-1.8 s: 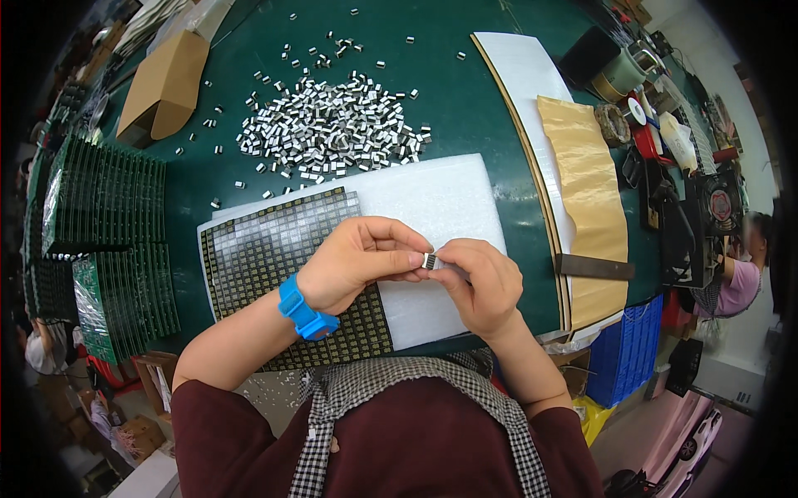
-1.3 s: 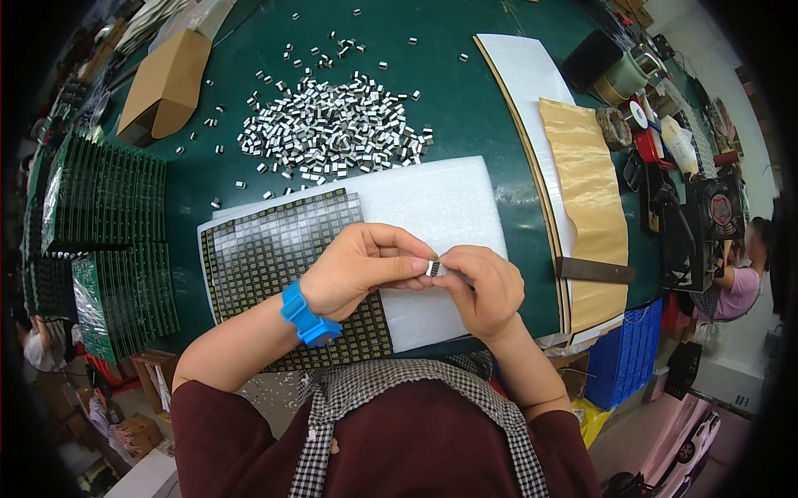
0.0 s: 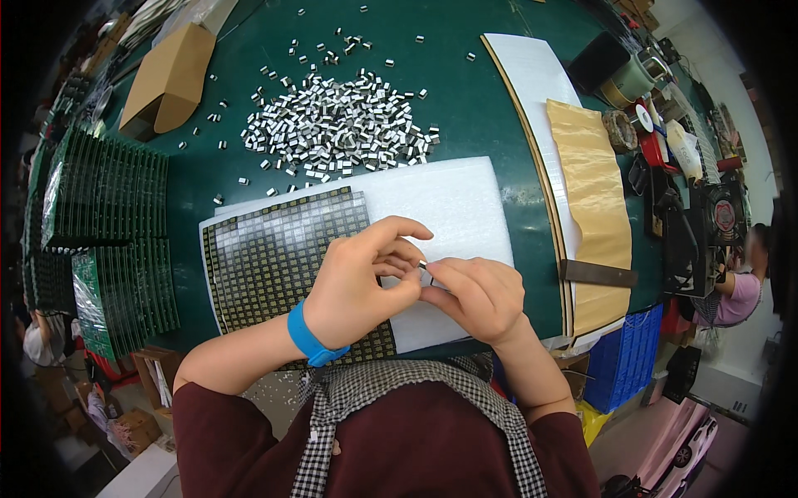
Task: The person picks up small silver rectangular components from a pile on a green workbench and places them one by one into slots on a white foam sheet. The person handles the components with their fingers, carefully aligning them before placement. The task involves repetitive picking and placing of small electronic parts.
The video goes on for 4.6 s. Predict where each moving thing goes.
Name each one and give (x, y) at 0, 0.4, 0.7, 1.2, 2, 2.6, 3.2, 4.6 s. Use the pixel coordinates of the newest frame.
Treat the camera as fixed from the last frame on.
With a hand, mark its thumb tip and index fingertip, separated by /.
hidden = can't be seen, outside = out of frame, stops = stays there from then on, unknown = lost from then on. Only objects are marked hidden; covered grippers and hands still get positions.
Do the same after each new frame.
black foam adhesive strip: (433, 279) (428, 283) (444, 254) (439, 251) (445, 274) (441, 277) (457, 278) (454, 345)
left hand: (413, 276)/(425, 237) (404, 275)/(426, 239) (333, 172)/(340, 160) (357, 196)/(351, 188) (420, 261)/(430, 254) (422, 271)/(429, 260) (344, 195)/(361, 154) (396, 361)/(401, 347)
right hand: (424, 285)/(437, 266) (426, 287)/(434, 274) (439, 263)/(443, 250) (438, 260)/(440, 247) (431, 279)/(447, 263) (427, 281)/(440, 266) (465, 251)/(438, 242) (455, 356)/(452, 338)

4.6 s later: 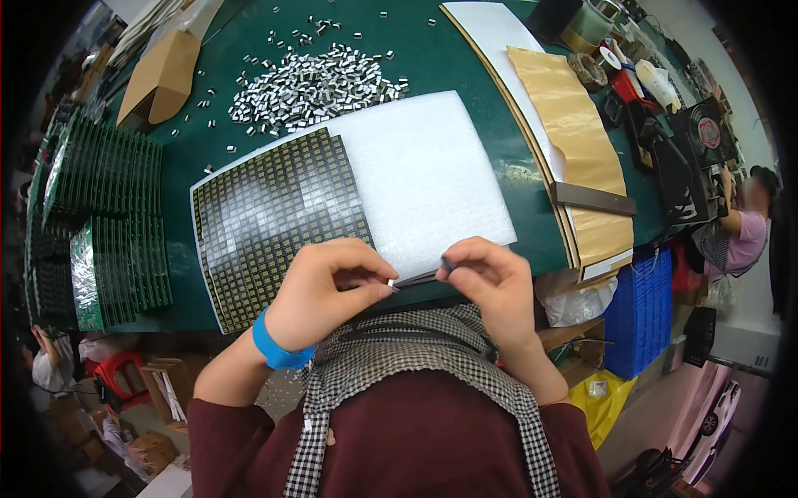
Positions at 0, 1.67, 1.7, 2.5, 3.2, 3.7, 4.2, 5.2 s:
black foam adhesive strip: (446, 265) (419, 288) (419, 288) (440, 274) (438, 281) (431, 289) (429, 292) (441, 266)
small silver rectangular component: (391, 284) (410, 286) (410, 286) (338, 118) stops
left hand: (386, 292)/(390, 275) (403, 296)/(411, 276) (403, 295)/(410, 276) (374, 295)/(386, 267) (398, 283)/(399, 265) (409, 284)/(414, 276) (412, 287)/(415, 281) (388, 285)/(398, 257)
right hand: (449, 276)/(444, 258) (427, 293)/(429, 279) (427, 293)/(428, 279) (440, 284)/(440, 263) (435, 289)/(440, 270) (427, 296)/(432, 276) (427, 297)/(433, 281) (441, 275)/(440, 251)

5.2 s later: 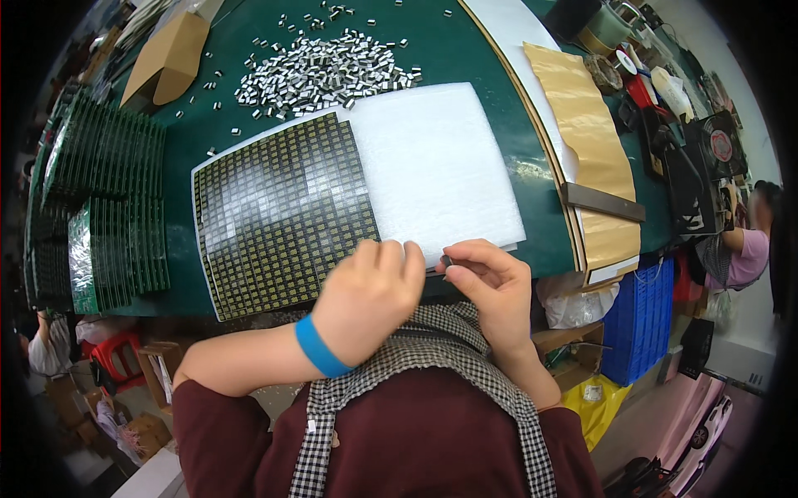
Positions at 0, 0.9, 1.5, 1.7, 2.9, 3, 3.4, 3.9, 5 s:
black foam adhesive strip: (448, 261) (442, 279) (437, 274) (437, 272) (445, 283) stops
small silver rectangular component: hidden hidden hidden hidden (430, 279) (430, 278) (428, 280) (368, 116) (364, 143)
left hand: (392, 278)/(404, 249) (417, 268)/(417, 233) (369, 240)/(382, 202) (368, 263)/(378, 235) (423, 271)/(414, 221) (423, 271)/(415, 222) (425, 279)/(416, 226) (367, 243)/(379, 212) (421, 274)/(424, 238)
right hand: (447, 271)/(448, 245) (439, 281)/(442, 254) (432, 285)/(439, 249) (433, 281)/(440, 246) (432, 286)/(454, 251) (432, 287)/(456, 251) (430, 285)/(437, 257) (449, 280)/(447, 253) (436, 290)/(445, 250)

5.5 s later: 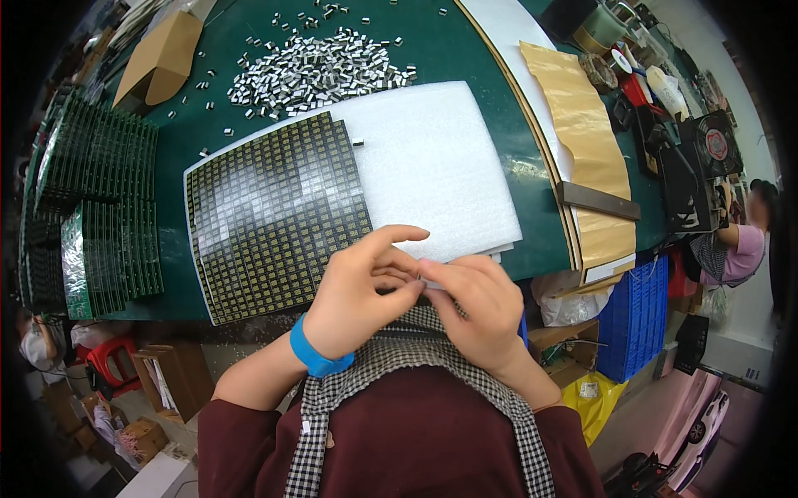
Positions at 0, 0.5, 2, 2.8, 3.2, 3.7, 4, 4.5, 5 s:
black foam adhesive strip: (433, 285) (438, 274) (423, 293) (444, 261) (444, 272) (441, 274) (437, 273) (446, 280) (443, 279)
left hand: (420, 285)/(425, 239) (363, 255)/(376, 222) (406, 291)/(419, 260) (366, 247)/(374, 231) (422, 265)/(422, 232) (422, 265)/(421, 231) (425, 274)/(429, 230) (422, 275)/(426, 232) (423, 273)/(422, 233)
right hand: (433, 289)/(428, 260) (434, 284)/(433, 264) (426, 293)/(423, 271) (443, 273)/(447, 247) (438, 279)/(453, 245) (440, 277)/(448, 248) (444, 274)/(440, 253) (440, 288)/(450, 255) (438, 287)/(450, 253)

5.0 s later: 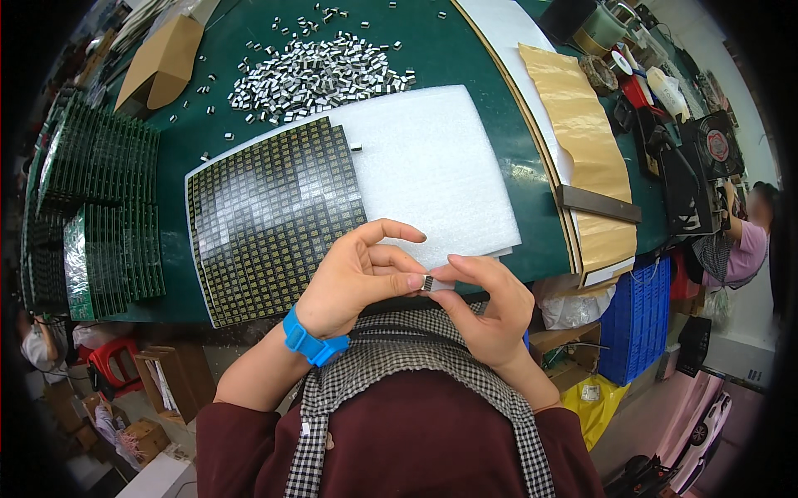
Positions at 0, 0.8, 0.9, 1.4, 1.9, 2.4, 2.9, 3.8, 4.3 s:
black foam adhesive strip: (440, 284) (443, 283) (443, 283) (433, 296) (448, 269) (448, 264) (446, 267) (434, 283) (431, 284)
small silver rectangular component: (426, 283) (431, 282) (432, 282) (419, 293) (363, 211) (372, 200) (382, 187) stops
small silver rectangular component: hidden hidden hidden hidden hidden hidden (378, 224) (424, 281) (424, 281)
left hand: (420, 278)/(419, 237) (422, 276)/(415, 238) (422, 277)/(414, 241) (409, 293)/(414, 243) (353, 241)/(364, 221) (356, 242)/(356, 228) (372, 232)/(375, 215) (415, 275)/(418, 269) (417, 280)/(421, 268)
right hand: (436, 291)/(447, 258) (439, 291)/(459, 256) (441, 290)/(457, 258) (431, 299)/(431, 274) (446, 278)/(442, 262) (451, 275)/(447, 255) (443, 281)/(444, 255) (431, 292)/(438, 275) (432, 289)/(437, 275)

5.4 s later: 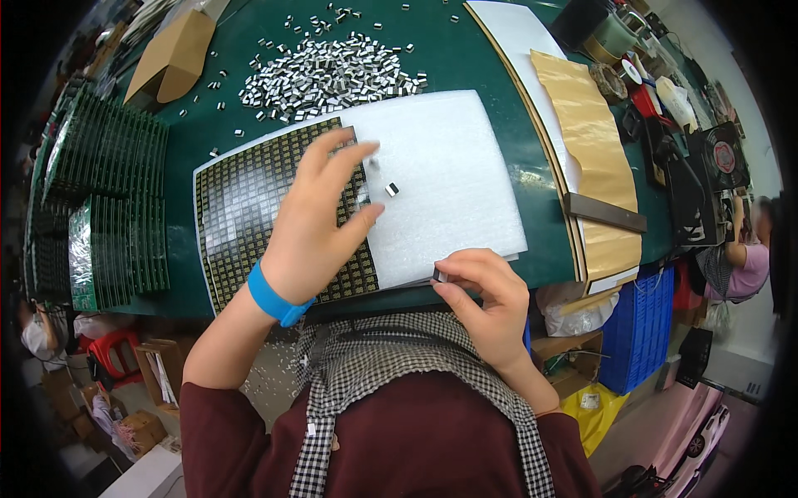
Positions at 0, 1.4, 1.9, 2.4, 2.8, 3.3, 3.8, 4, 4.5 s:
black foam adhesive strip: (440, 275) (436, 279) (437, 285) (422, 296) (440, 264) (445, 257) (439, 272) (438, 272) (424, 285)
small silver rectangular component: (373, 163) (355, 153) stops
small silver rectangular component: hidden (425, 278) (427, 283) (412, 287) (415, 104) stops
small silver rectangular component: hidden hidden hidden hidden hidden (401, 233) (426, 270) (425, 272) (417, 277)
left hand: (369, 201)/(369, 171) (415, 274)/(422, 264) (417, 279)/(424, 269) (396, 286)/(413, 262) (360, 235)/(366, 216) (390, 241)/(392, 222) (417, 262)/(424, 248) (417, 264)/(422, 248) (416, 285)/(424, 251)
right hand: (438, 288)/(440, 264) (434, 285)/(449, 252) (437, 290)/(452, 263) (426, 297)/(429, 273) (441, 272)/(440, 259) (448, 266)/(452, 239) (435, 279)/(444, 250) (434, 281)/(442, 252) (431, 286)/(429, 259)

